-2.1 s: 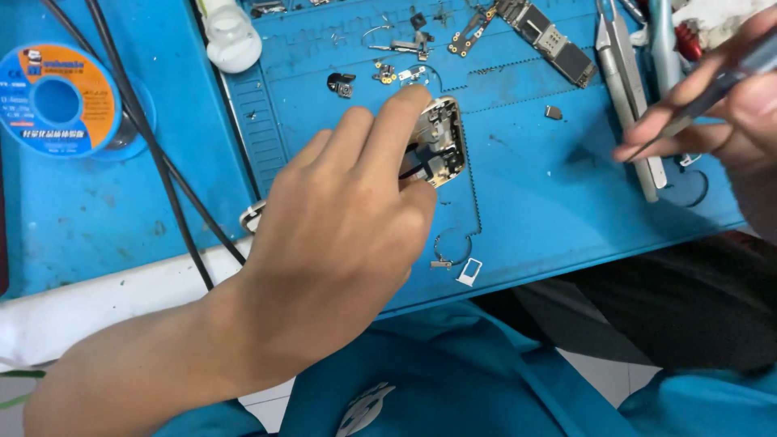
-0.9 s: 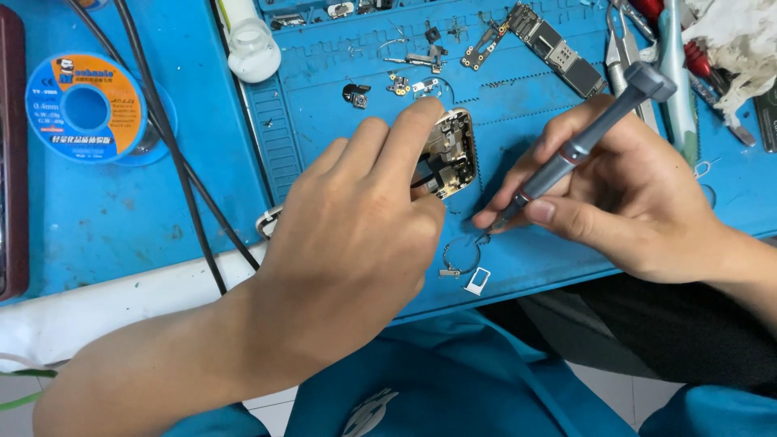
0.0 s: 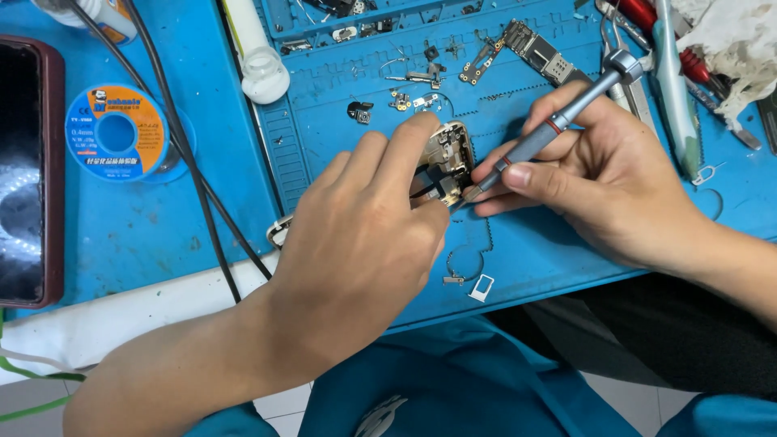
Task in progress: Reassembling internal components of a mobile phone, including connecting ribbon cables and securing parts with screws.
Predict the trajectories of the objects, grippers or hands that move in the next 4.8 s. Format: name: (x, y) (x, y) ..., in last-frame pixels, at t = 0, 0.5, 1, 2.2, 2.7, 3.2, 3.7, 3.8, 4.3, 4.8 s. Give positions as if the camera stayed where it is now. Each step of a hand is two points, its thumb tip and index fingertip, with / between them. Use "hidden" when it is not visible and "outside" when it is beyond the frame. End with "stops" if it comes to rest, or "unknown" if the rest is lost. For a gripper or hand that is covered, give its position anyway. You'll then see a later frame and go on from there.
left hand: (410, 201)/(394, 241) (408, 197)/(394, 238) (416, 203)/(400, 233) (424, 211)/(403, 231) (423, 210)/(403, 233) (427, 213)/(407, 227) (422, 205)/(402, 234) stops

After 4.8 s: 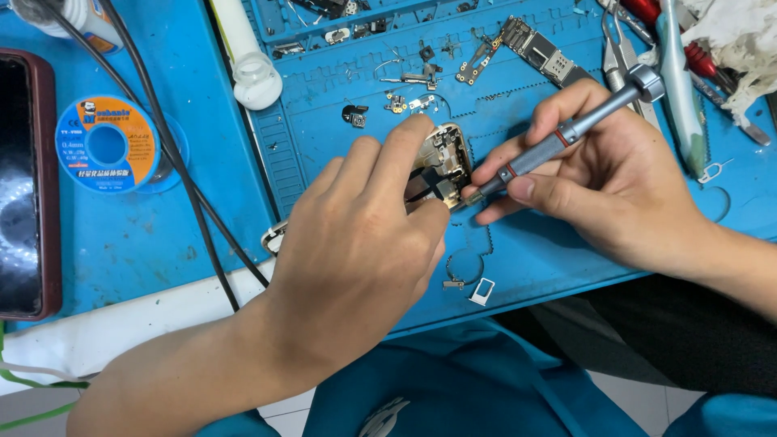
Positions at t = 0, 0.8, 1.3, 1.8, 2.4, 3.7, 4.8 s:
gold phone housing: (436, 170) (440, 176) (469, 180) (463, 183) (462, 181) (455, 180) (453, 179)
grey precision screwdriver: (560, 138) (612, 104) (580, 127) (541, 165) (507, 188) (486, 162) (600, 136)
left hand: (419, 208)/(400, 235) (406, 196)/(387, 253) (427, 222)/(401, 279) (429, 216)/(399, 275) (422, 217)/(404, 270) (410, 211)/(407, 238) (367, 224)/(385, 257)
right hand: (519, 188)/(530, 146) (559, 169)/(559, 93) (534, 195)/(703, 32) (510, 213)/(610, 117) (507, 214)/(547, 161) (497, 200)/(529, 100) (636, 136)/(678, 29)

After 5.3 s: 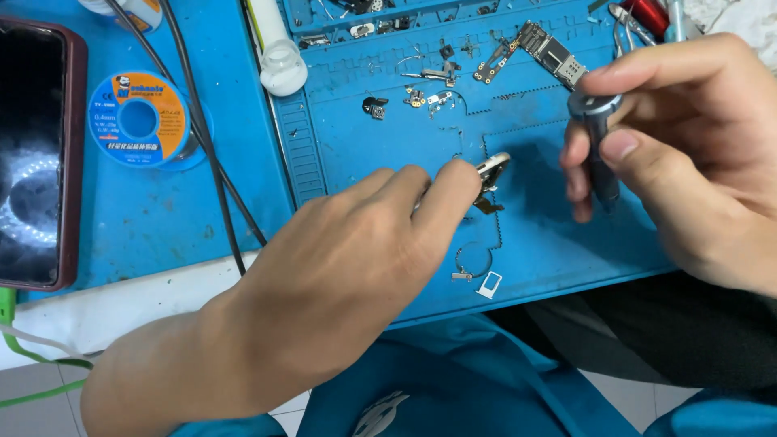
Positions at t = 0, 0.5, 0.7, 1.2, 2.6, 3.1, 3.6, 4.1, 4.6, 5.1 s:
gold phone housing: (487, 175) (479, 165) (454, 166) (435, 163) (394, 162) (394, 162) (394, 162) (394, 162) (394, 162) (414, 175)
grey precision screwdriver: (600, 152) (574, 160) (580, 166) (542, 190) (585, 121) (594, 116) (600, 118) (610, 126) (649, 127) (681, 100)
left hand: (441, 232)/(467, 195) (430, 199)/(469, 148) (399, 185)/(446, 109) (398, 181)/(416, 100) (486, 257)/(486, 242) (499, 242)/(496, 245) (497, 240)/(491, 249) (493, 237)/(489, 244) (460, 228)/(451, 162) (422, 228)/(385, 129)
right hand: (617, 138)/(604, 81) (581, 203)/(605, 100) (572, 218)/(598, 103) (536, 235)/(575, 131) (564, 160)/(648, 3) (570, 155)/(667, 9) (569, 156)/(673, 17) (576, 166)/(683, 33) (588, 175)/(630, 103) (635, 130)/(642, 83)

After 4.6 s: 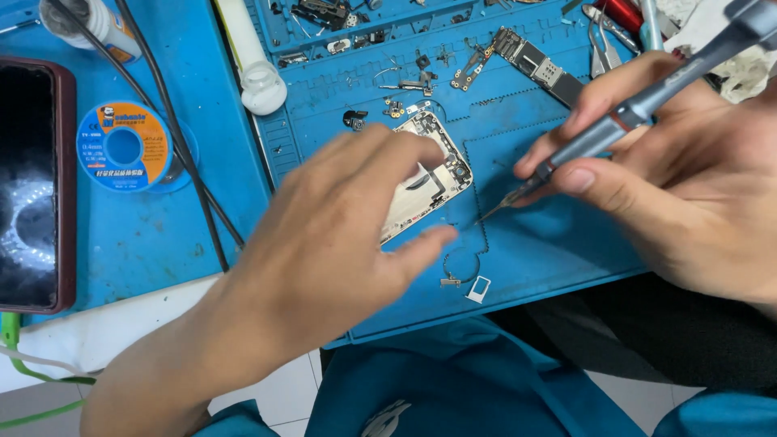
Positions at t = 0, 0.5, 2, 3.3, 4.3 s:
gold phone housing: (415, 189) (398, 179) (467, 213) (410, 171) (421, 166)
grey precision screwdriver: (622, 121) (655, 92) (672, 92) (548, 109) (491, 130)
left hand: (443, 230)/(431, 165) (411, 232)/(366, 135) (394, 255)/(477, 190) (387, 199)/(443, 77) (393, 211)/(444, 83)
right hand: (568, 172)/(600, 98) (611, 124)/(616, 76) (697, 93)/(684, 41) (513, 153)/(561, 61) (466, 180)/(529, 76)

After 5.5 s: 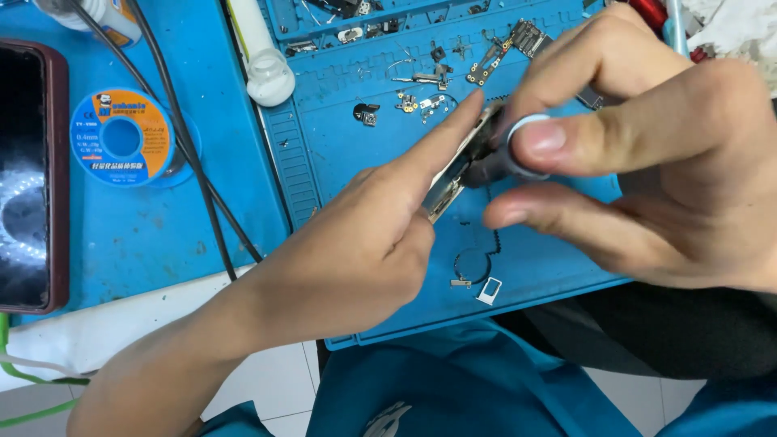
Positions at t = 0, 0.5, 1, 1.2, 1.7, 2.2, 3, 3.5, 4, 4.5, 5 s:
gold phone housing: (453, 176) (441, 186) (438, 199) (440, 201) (462, 172) (405, 135) (372, 119) (409, 172) (435, 210) (447, 220) (449, 217)
grey precision screwdriver: (500, 160) (484, 164) (465, 169) (465, 170) (597, 120) (626, 118) (572, 161) (558, 154) (564, 134) stops
left hand: (423, 212)/(496, 91) (426, 208)/(483, 79) (443, 199)/(508, 83) (432, 211)/(511, 97) (434, 210)/(493, 87) (382, 165)/(431, 17) (366, 142)/(375, 1) (429, 206)/(410, 62) (456, 234)/(465, 117) (476, 243)/(502, 152) (506, 233)/(521, 200)

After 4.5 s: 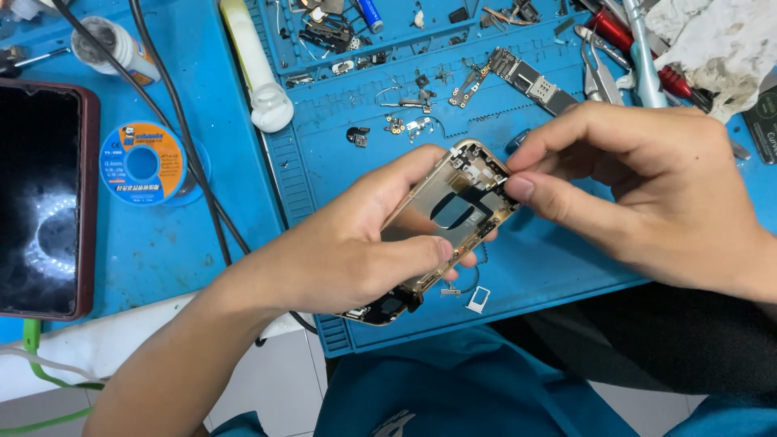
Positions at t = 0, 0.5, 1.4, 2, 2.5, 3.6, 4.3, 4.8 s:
gold phone housing: (431, 226) (432, 223) (431, 251) (428, 257) (427, 244) (426, 247) (421, 254) (421, 256)
left hand: (456, 246)/(482, 163) (477, 235)/(496, 206) (473, 218)/(435, 244) (470, 229)/(427, 247) (465, 231)/(448, 251) (468, 205)/(397, 230) (472, 203)/(398, 231) (474, 205)/(401, 230)
right hand: (514, 194)/(516, 167) (508, 201)/(508, 172) (504, 215)/(492, 185) (495, 217)/(493, 196) (487, 216)/(490, 194) (477, 227)/(504, 192) (520, 247)/(490, 224) (512, 243)/(472, 216)

